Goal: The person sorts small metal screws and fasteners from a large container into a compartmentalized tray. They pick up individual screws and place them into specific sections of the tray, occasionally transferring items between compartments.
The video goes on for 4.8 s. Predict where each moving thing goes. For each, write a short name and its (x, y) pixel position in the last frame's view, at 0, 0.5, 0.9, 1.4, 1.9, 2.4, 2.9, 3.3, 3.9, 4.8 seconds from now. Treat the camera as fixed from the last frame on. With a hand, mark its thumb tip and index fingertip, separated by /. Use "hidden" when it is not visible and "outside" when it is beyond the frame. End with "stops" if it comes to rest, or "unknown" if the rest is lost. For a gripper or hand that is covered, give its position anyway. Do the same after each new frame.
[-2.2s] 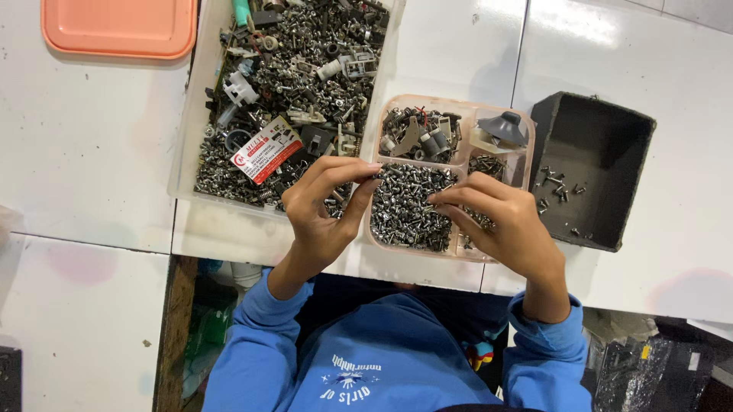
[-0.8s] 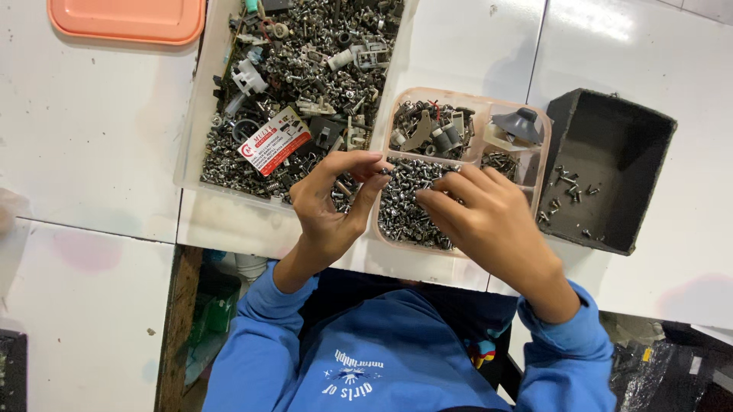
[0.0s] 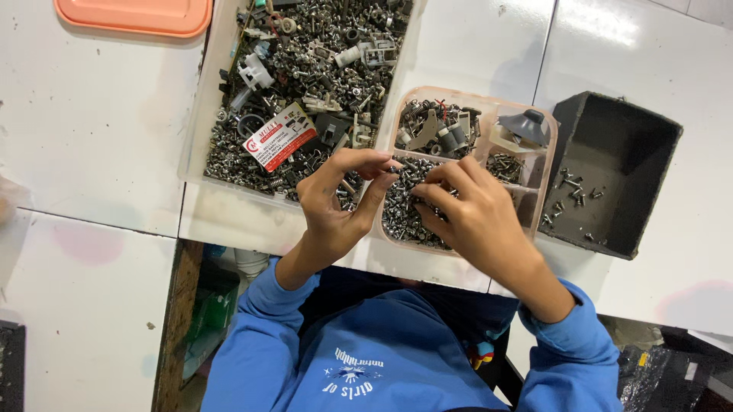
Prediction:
dark gray open box: (613, 174) (613, 174) (613, 174) (613, 174) (613, 174) (613, 174) (613, 174) (613, 174) (597, 189) (602, 188)
small metal screw: (395, 168) (394, 169) (398, 173) (437, 206) (440, 220) (595, 192) hidden hidden hidden hidden
small metal screw: hidden (412, 196) (448, 204) (444, 208) (443, 220) (597, 193) hidden hidden hidden hidden
left hand: (397, 172)/(388, 160) (396, 172)/(389, 160) (400, 174)/(394, 163) (437, 205)/(433, 186) (439, 227)/(436, 170) (459, 236)/(470, 209) (466, 233)/(478, 220) (468, 275)/(482, 205) (444, 270)/(469, 178) (444, 272)/(456, 163)
right hand: (422, 202)/(418, 194) (415, 197)/(416, 195) (451, 209)/(461, 197) (449, 215)/(452, 213) (457, 224)/(445, 225) (604, 202)/(600, 191) (620, 234)/(618, 232) (643, 277)/(635, 246) (571, 255)/(570, 255) (663, 290)/(663, 285)

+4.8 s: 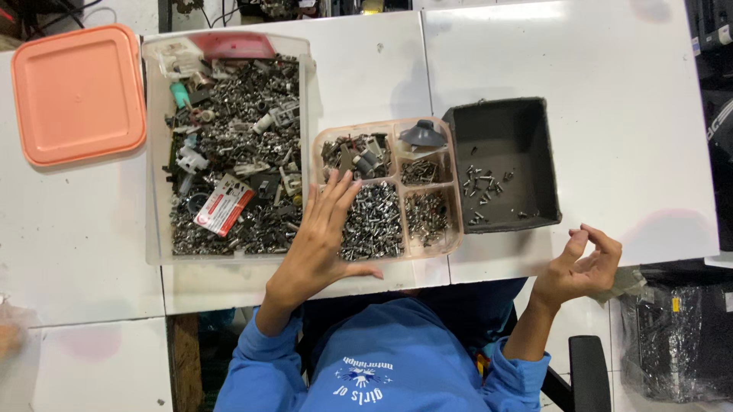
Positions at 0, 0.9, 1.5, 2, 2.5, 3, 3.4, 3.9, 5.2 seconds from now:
left hand: (386, 276)/(359, 183) (383, 277)/(358, 182) (378, 253)/(350, 178) (372, 239)/(353, 177) (371, 239)/(353, 180) (365, 241)/(352, 181) (354, 228)/(343, 176) (335, 214)/(316, 173) (344, 220)/(345, 190)
right hand: (585, 234)/(584, 230) (376, 228)/(362, 213) (395, 205)/(387, 192) (390, 207)/(388, 201) (362, 207)/(356, 207) (377, 206)/(366, 194) (364, 213)/(350, 221) (373, 209)/(366, 211) (373, 231)/(370, 226)

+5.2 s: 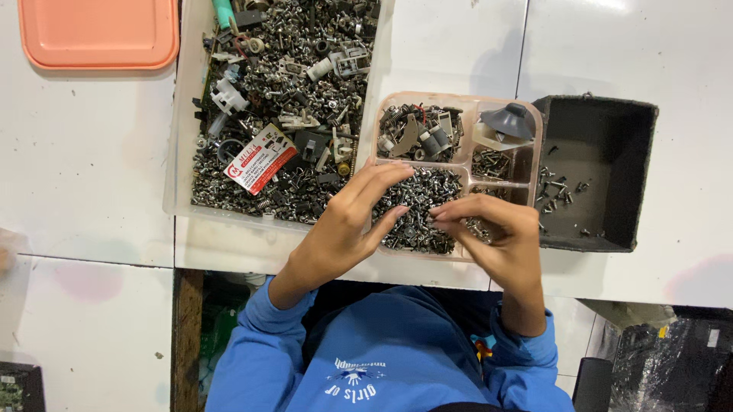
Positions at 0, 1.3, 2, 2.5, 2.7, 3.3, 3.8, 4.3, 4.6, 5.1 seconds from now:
small silver screw: hidden hidden hidden hidden hidden hidden (438, 211) (450, 226) (456, 228) (414, 202)
left hand: (404, 208)/(416, 174) (404, 203)/(413, 188) (408, 203)/(416, 188) (408, 204)/(414, 187) (407, 204)/(412, 187) (409, 202)/(414, 187) (409, 203)/(414, 186) (433, 224)/(439, 207) (451, 240)/(455, 238) (410, 206)/(414, 201)
right hand: (435, 226)/(435, 221) (428, 216)/(429, 213) (423, 225)/(422, 215) (430, 226)/(424, 221) (449, 215)/(442, 205) (439, 211)/(436, 206) (444, 216)/(438, 210) (450, 229)/(462, 226) (452, 232)/(470, 235) (486, 217)/(480, 215)

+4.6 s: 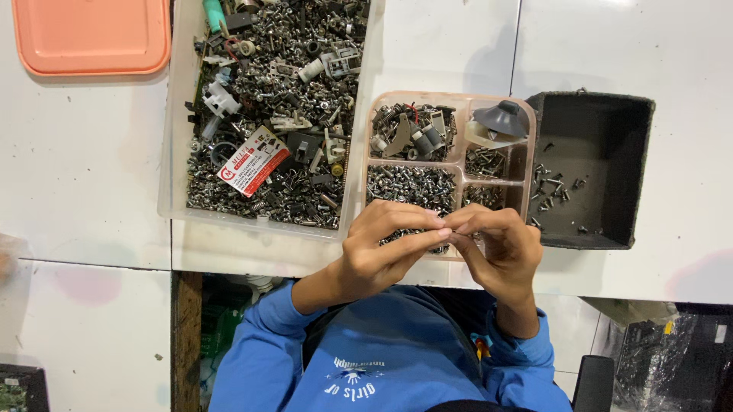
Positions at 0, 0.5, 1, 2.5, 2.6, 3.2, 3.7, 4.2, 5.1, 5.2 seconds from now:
small silver screw: (447, 227) (403, 202) (407, 202) (425, 210) (429, 217) (421, 230) (418, 226) stops
left hand: (441, 239)/(445, 238) (399, 205)/(402, 200) (403, 204)/(406, 201) (421, 219)/(425, 204) (422, 224)/(428, 211) (420, 238)/(417, 234) (418, 232)/(416, 226) (415, 229)/(413, 225) stops
right hand: (443, 231)/(461, 234) (478, 215)/(472, 213) (438, 215)/(430, 212) (437, 226)/(457, 212) (434, 225)/(455, 212) (447, 215)/(439, 208) (438, 230)/(443, 234) (432, 241)/(438, 235) (427, 231)/(433, 245) (430, 231)/(432, 245)

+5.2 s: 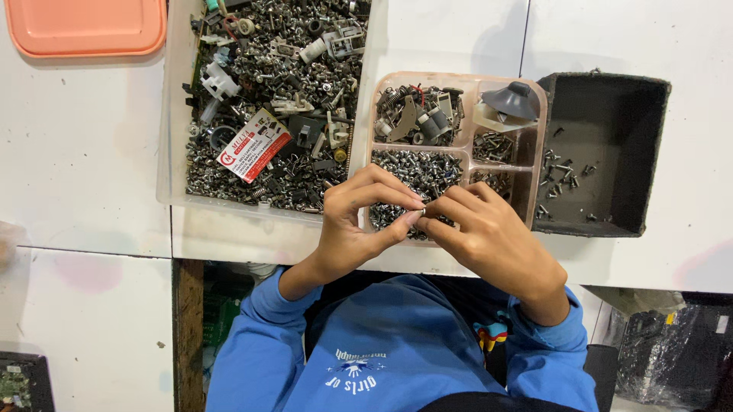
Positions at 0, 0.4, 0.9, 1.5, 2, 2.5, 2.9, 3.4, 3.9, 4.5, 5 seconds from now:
small silver screw: (424, 209) (423, 209) (428, 210) (424, 208) (415, 203) (415, 200) (417, 201) (418, 204) (421, 206) (442, 226) (434, 221)
thin metal screw: hidden hidden (464, 210) (454, 195) (489, 211) hidden hidden hidden hidden hidden hidden
short silver screw: hidden hidden hidden hidden hidden hidden hidden hidden (444, 224) (475, 231) (443, 221)
left hand: (418, 215)/(418, 208) (419, 212)/(420, 208) (426, 217)/(425, 212) (422, 214)/(421, 207) (413, 204)/(408, 201) (411, 202)/(409, 200) (416, 206)/(412, 203) (417, 205)/(413, 203) (419, 208)/(418, 205) (436, 228)/(437, 225) (430, 224)/(430, 220)
right hand: (434, 218)/(436, 233) (432, 212)/(437, 227) (470, 206)/(463, 206) (464, 194)/(458, 189) (489, 216)/(496, 211) (445, 223)/(451, 219) (443, 216)/(443, 213) (448, 217)/(440, 225) (448, 223)/(449, 227) (476, 231)/(473, 229) (451, 224)/(450, 225)

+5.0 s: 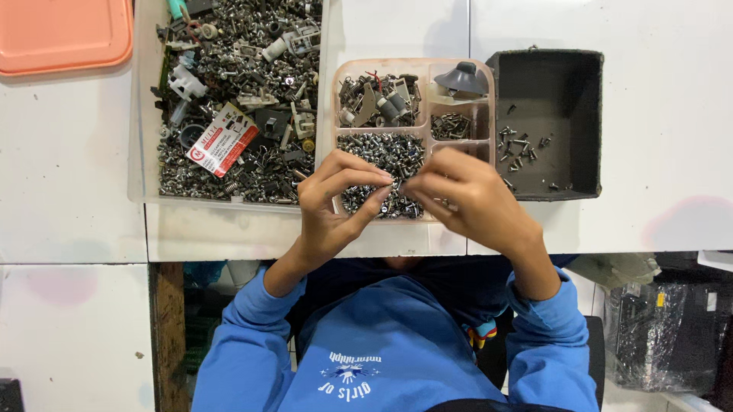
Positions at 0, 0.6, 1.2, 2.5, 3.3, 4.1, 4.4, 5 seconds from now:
round-head silver screw: hidden hidden (398, 175) (395, 184) (399, 189) (386, 183) (384, 182) (382, 178)
right hand: (412, 190)/(410, 190) (397, 196)/(405, 204) (408, 183)/(402, 179) (399, 188)/(401, 188) (402, 188)/(403, 187) (413, 202)/(411, 201) (396, 196)/(410, 186) (414, 199)/(411, 184)

